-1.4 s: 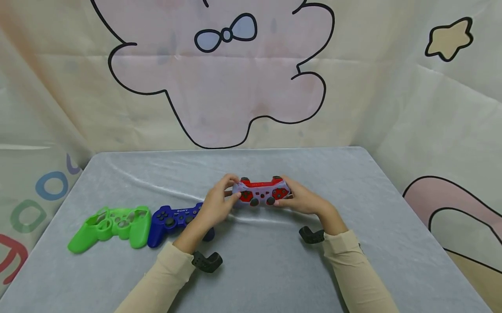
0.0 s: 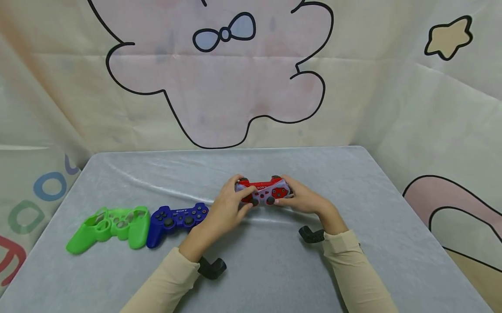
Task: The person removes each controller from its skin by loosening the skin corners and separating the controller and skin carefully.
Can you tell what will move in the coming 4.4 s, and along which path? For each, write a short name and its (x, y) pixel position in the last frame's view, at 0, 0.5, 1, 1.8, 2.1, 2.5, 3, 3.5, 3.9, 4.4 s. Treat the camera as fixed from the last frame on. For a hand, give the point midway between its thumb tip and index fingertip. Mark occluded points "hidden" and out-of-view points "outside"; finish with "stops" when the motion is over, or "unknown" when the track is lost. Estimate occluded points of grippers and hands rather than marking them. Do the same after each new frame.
left hand: (259, 197) (256, 205) (254, 207) (252, 205) (252, 205) (257, 202) (257, 202) (253, 204) (248, 190) (240, 191)

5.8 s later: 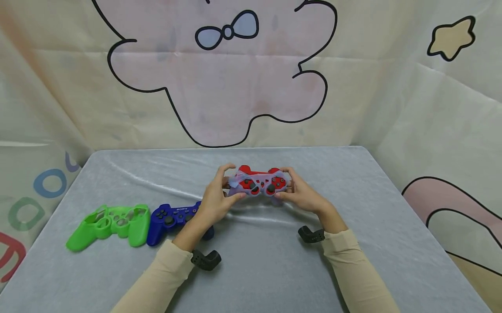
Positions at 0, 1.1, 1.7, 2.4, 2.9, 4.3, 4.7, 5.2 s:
red game controller: (260, 180) (259, 179) (259, 180) (257, 190) stops
translucent pale blue controller skin: (260, 183) (259, 183) (259, 184) (258, 194) stops
right hand: (279, 184) (281, 183) (282, 186) (274, 187) (278, 193) (274, 190) (267, 190) (269, 189)

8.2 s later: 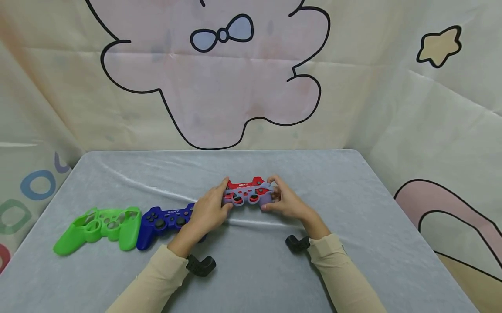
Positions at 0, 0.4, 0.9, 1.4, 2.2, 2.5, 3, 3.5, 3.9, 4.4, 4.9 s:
red game controller: (246, 191) (245, 191) (246, 191) (245, 189) (254, 185) (254, 186) (256, 189) (255, 185) (254, 188) stops
left hand: (233, 191) (233, 191) (233, 191) (234, 192) (238, 193) (240, 197) (243, 205) (241, 201) (243, 196) (235, 199) (236, 202)

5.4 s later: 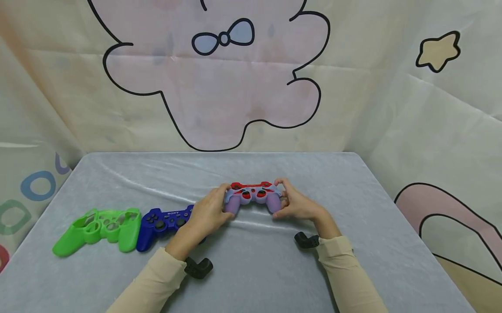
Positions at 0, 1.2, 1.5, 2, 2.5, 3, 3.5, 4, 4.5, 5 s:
left hand: (235, 203) (237, 201) (244, 198) (235, 197) (237, 199) (248, 197) (245, 200) (238, 195) (232, 200) (236, 201)
right hand: (277, 201) (275, 198) (272, 201) (269, 201) (269, 203) (268, 203) (267, 204) (271, 197) (274, 201) (277, 194)

